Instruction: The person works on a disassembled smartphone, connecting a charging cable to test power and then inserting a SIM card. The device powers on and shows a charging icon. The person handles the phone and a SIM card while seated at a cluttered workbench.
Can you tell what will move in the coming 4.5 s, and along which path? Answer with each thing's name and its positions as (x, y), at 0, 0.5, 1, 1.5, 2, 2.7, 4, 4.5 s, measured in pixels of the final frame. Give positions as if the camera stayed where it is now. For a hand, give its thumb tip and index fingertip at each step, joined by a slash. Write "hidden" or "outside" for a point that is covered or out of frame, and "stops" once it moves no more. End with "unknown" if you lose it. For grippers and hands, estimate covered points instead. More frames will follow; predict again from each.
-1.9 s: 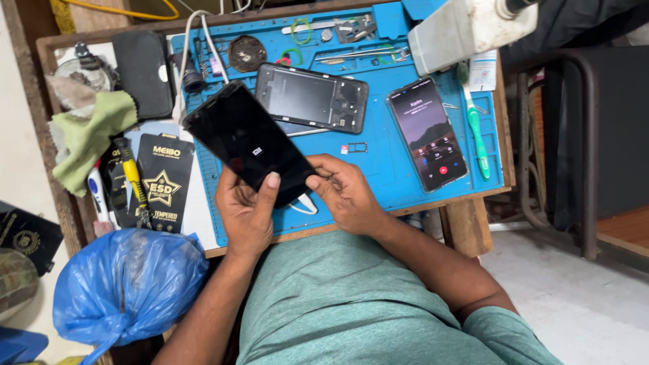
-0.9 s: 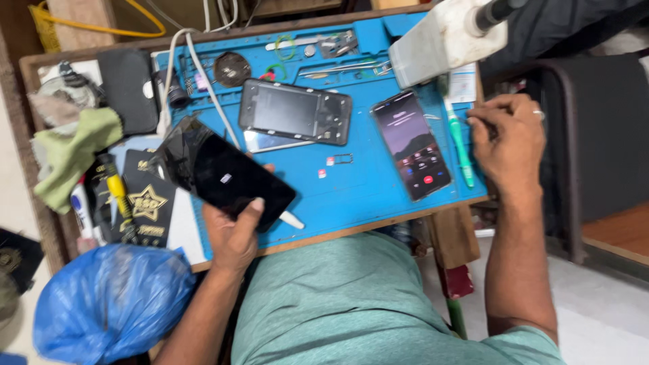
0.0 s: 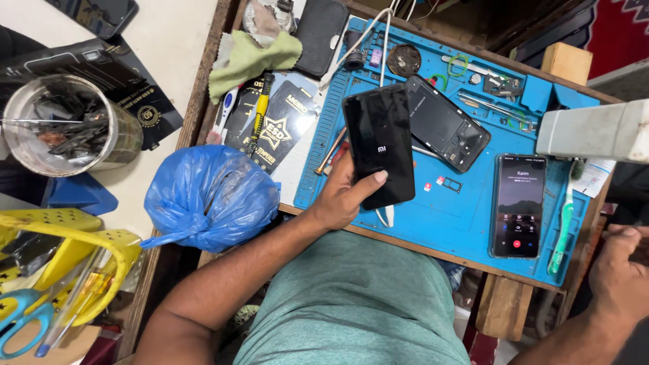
black Mi smartphone without back cover: (380, 145) (382, 151) (406, 160) (410, 165) (410, 166) (411, 166) (407, 165) (404, 163)
left hand: (384, 177)/(393, 147) (388, 173)/(397, 148) (402, 192)/(405, 147) (406, 198)/(407, 155) (405, 200)/(406, 156) (407, 201)/(407, 162) (409, 201)/(409, 158) (405, 197)/(407, 156)
right hand: (619, 236)/(613, 235) (494, 159)/(500, 158) (492, 125)/(496, 117) (485, 128)/(487, 125) (483, 128)/(483, 130) (482, 127)/(479, 130) (475, 123)/(473, 119) (477, 120)/(476, 117)

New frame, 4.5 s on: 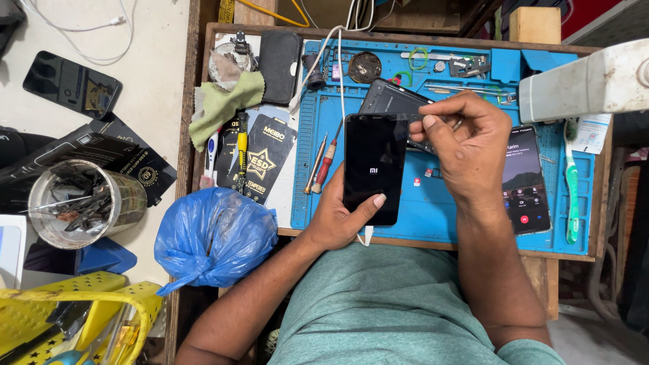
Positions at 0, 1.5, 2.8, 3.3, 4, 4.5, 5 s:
black Mi smartphone without back cover: (374, 168) (354, 150) (358, 147) (358, 143) (313, 175) (325, 162) (349, 172)
left hand: (381, 200)/(376, 160) (352, 170)/(358, 141) (367, 180)/(356, 138) (366, 190)/(358, 141) (304, 199)/(336, 179) (297, 170)/(360, 137) (305, 182)/(365, 167)
right hand: (427, 114)/(425, 112) (416, 116)/(416, 106) (435, 159)/(438, 146) (435, 161)/(435, 152) (457, 191)/(455, 183) (425, 190)/(438, 177) (365, 158)/(368, 151)

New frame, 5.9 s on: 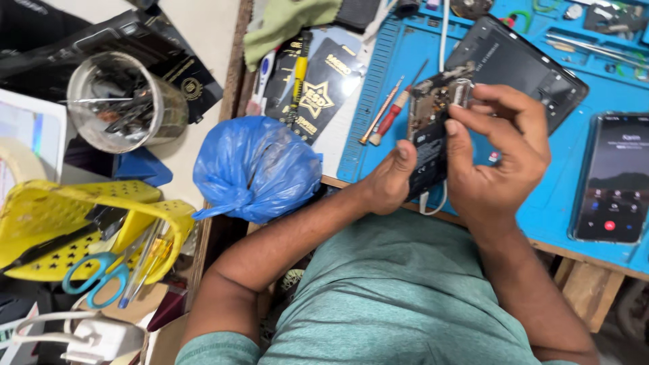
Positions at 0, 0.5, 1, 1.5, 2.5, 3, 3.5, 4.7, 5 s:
black Mi smartphone without back cover: (434, 127) (431, 133) (411, 120) (413, 122) (416, 131) (422, 133) (422, 137) (427, 137) (429, 137)
left hand: (407, 145)/(448, 118) (397, 150)/(457, 158) (381, 141)/(430, 136) (380, 139)/(434, 142) (381, 139)/(440, 133) (384, 135)/(452, 130) (370, 128)/(461, 128) (386, 136)/(451, 147) (388, 141)/(452, 147)
right hand: (449, 117)/(455, 107) (444, 119)/(459, 106) (451, 113)/(465, 104) (447, 114)/(475, 93) (468, 110)/(486, 95) (476, 114)/(494, 98) (464, 112)/(469, 79) (462, 110)/(468, 83) (461, 115)/(469, 86)

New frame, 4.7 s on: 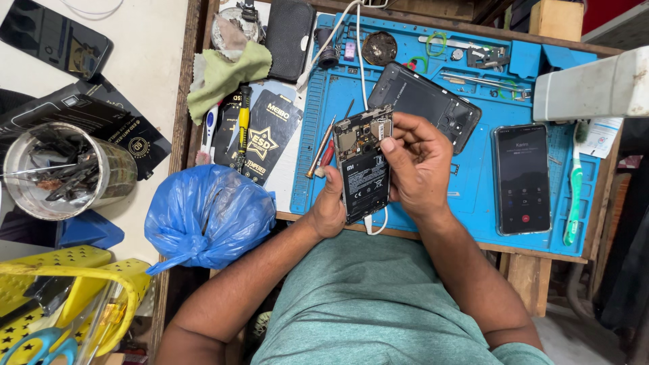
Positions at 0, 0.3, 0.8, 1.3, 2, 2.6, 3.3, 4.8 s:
black Mi smartphone without back cover: (363, 164) (364, 164) (364, 165) (362, 168) (359, 163) (346, 149) stops
left hand: (328, 168)/(385, 170) (330, 172)/(386, 170) (334, 175)/(384, 165) (338, 186)/(385, 159) (326, 179)/(386, 148) (304, 153)/(376, 133) (305, 157)/(380, 136) (299, 156)/(376, 132)
right hand: (385, 139)/(386, 117) (385, 143)/(387, 119) (383, 144)/(387, 119) (379, 144)/(382, 124) (390, 145)/(391, 120) (469, 196)/(468, 188) (458, 200)/(457, 193) (466, 200)/(464, 191)

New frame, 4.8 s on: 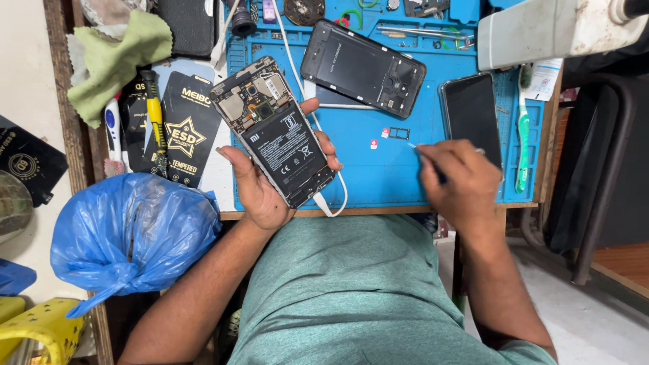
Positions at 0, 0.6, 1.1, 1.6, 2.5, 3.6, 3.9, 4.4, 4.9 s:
black Mi smartphone without back cover: (273, 133) (270, 130) (270, 132) (279, 136) (281, 147) (300, 147) (304, 148) (299, 152) (302, 144)
tiny thin metal strip: (412, 145) (374, 199) (413, 160) hidden hidden hidden hidden hidden hidden
left hand: (215, 152)/(309, 104) (213, 150)/(309, 106) (212, 149)/(306, 105) (227, 145)/(315, 106) (289, 147)/(321, 120) (322, 170)/(326, 148) (327, 182)/(332, 161) (320, 203)/(327, 158) (336, 209)/(271, 104)
right hand: (420, 163)/(417, 154) (388, 197)/(386, 198) (405, 176)/(407, 175) (405, 171)/(395, 156) (376, 156)/(377, 154) (311, 138)/(311, 127) (309, 140)/(307, 127) (321, 147)/(323, 129) (324, 212)/(311, 144)

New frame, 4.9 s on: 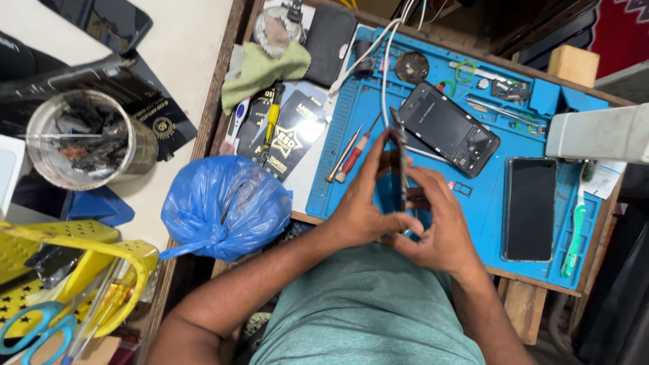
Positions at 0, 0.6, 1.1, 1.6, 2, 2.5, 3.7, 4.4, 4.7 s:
black Mi smartphone without back cover: (400, 167) (431, 172) (442, 172) (404, 171) (385, 148) (391, 162) (405, 162) stops
red-handled screwdriver: (356, 152) (363, 142) (333, 116) (324, 141) stops
slim copper and silver screwdriver: (344, 153) (360, 139) (332, 144) (306, 148) stops
left hand: (417, 226)/(385, 131) (355, 165)/(384, 135) (327, 150)/(342, 113) (420, 205)/(403, 145) (403, 182)/(379, 127) (404, 193)/(393, 139) (416, 199)/(387, 131) (414, 202)/(385, 129) (421, 213)/(381, 127)
right hand: (396, 230)/(406, 170) (410, 224)/(404, 195) (416, 220)/(410, 194) (388, 235)/(414, 176) (406, 212)/(406, 181) (415, 168)/(412, 164) (441, 158)/(437, 160) stops

